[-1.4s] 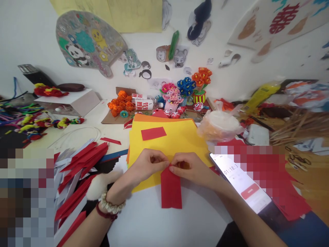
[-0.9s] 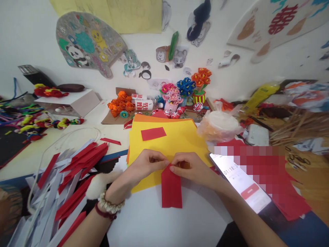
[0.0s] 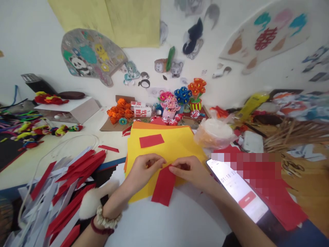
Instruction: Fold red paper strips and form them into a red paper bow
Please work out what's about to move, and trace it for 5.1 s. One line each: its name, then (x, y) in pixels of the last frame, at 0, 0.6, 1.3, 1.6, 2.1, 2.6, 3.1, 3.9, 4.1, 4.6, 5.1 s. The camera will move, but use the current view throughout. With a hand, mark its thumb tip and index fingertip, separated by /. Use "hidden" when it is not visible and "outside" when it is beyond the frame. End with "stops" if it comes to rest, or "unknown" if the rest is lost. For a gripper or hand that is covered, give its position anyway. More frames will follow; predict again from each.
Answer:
folded red paper piece with pointed ends: (164, 186) (160, 150) (161, 165) (163, 167) stops
left hand: (165, 160)/(165, 164) (158, 152)/(150, 159) (157, 154)/(154, 159) (161, 153)/(159, 157) (161, 154)/(164, 155) (160, 155)/(167, 155) (160, 155)/(168, 156) (158, 154)/(163, 156) (157, 156)/(165, 157) (157, 155)/(163, 156) (151, 157)/(158, 162)
right hand: (169, 167)/(170, 172) (172, 155)/(173, 163) (169, 165)/(164, 165) (173, 161)/(166, 154) (172, 162)/(167, 152) (172, 161)/(168, 151) (172, 163)/(165, 152) stops

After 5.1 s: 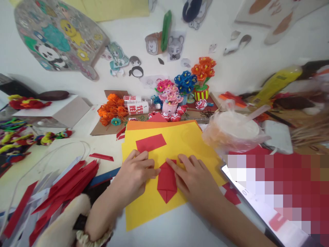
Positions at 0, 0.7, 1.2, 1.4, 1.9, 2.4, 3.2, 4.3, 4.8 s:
folded red paper piece with pointed ends: (167, 181) (173, 181) (173, 182) (172, 182) (172, 182) (173, 182) (173, 183) (177, 187) (176, 190)
left hand: (152, 169)/(160, 175) (168, 173)/(168, 167) (168, 174)/(168, 165) (167, 173)/(168, 165) (167, 173)/(168, 164) (167, 173)/(168, 165) (168, 173)/(167, 169) (174, 180)/(173, 168) (173, 179)/(172, 168)
right hand: (177, 174)/(167, 160) (178, 167)/(180, 165) (181, 170)/(172, 162) (182, 171)/(172, 162) (183, 170)/(171, 162) (183, 170)/(171, 162) (183, 172)/(170, 163) (187, 175)/(174, 170) unknown

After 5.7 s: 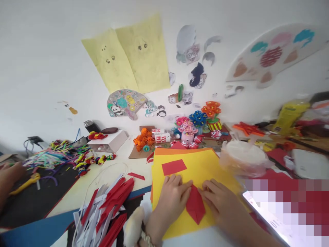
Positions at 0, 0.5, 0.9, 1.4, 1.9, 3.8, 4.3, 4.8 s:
folded red paper piece with pointed ends: (195, 204) (198, 207) (197, 207) (196, 205) (194, 201) (197, 209) (197, 211) (196, 204)
left hand: (190, 189)/(194, 182) (192, 193)/(195, 186) (192, 192)/(195, 186) (191, 191)/(195, 183) (190, 189)/(194, 182) (193, 194)/(194, 186) (196, 196)/(195, 188) (191, 194)/(193, 178)
right hand: (209, 196)/(201, 200) (211, 199)/(202, 199) (210, 199)/(201, 200) (209, 197)/(200, 199) (206, 193)/(197, 192) unknown

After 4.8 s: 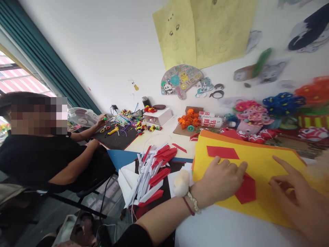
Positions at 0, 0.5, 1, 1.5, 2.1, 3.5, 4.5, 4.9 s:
folded red paper piece with pointed ends: (246, 189) (246, 189) (246, 189) (246, 189) (246, 189) (246, 189) (243, 181) (243, 181)
left hand: (240, 176)/(247, 164) (205, 160)/(203, 165) (196, 162)/(192, 160) (190, 161)/(187, 157) (189, 159)/(187, 159) (191, 155)/(189, 160) (192, 152)/(189, 155) (195, 150)/(194, 150)
right hand: (272, 180)/(275, 159) (276, 181)/(278, 160) (278, 182)/(276, 162) (277, 184)/(270, 164) (274, 183)/(267, 165) (272, 183)/(260, 167) (262, 182)/(243, 170) (262, 181)/(242, 170)

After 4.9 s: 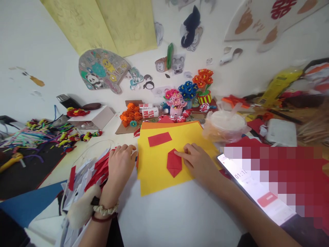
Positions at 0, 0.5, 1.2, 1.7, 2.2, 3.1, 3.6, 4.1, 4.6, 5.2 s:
left hand: (136, 152)/(136, 151) (172, 153)/(168, 156) (175, 150)/(175, 154) (175, 150)/(174, 154) (174, 150)/(174, 153) (174, 151)/(173, 153) (173, 150)/(172, 152) stops
right hand: (185, 157)/(174, 154) (185, 157)/(174, 154) (180, 152)/(182, 161) (181, 150)/(183, 160) (182, 149)/(179, 154) (182, 150)/(182, 152) (182, 151)/(181, 150) (181, 150)/(182, 154) (182, 148)/(182, 154) (182, 147)/(181, 153)

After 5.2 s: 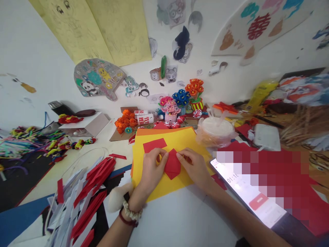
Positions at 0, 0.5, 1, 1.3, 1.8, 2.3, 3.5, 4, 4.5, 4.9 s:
left hand: (168, 154)/(168, 158) (170, 155)/(169, 160) (163, 158)/(162, 159) (163, 162)/(163, 161) (164, 161)/(166, 160) (163, 160)/(168, 159) (162, 161)/(167, 159) (164, 162)/(165, 162) (164, 162)/(166, 161) (163, 165)/(166, 162)
right hand: (177, 154)/(176, 160) (174, 157)/(176, 163) (180, 157)/(181, 157) (181, 162)/(180, 160) (182, 160)/(180, 161) (183, 159)/(179, 163) (179, 161)/(176, 162) (181, 161)/(174, 162) (181, 161)/(175, 161) (184, 162)/(177, 162)

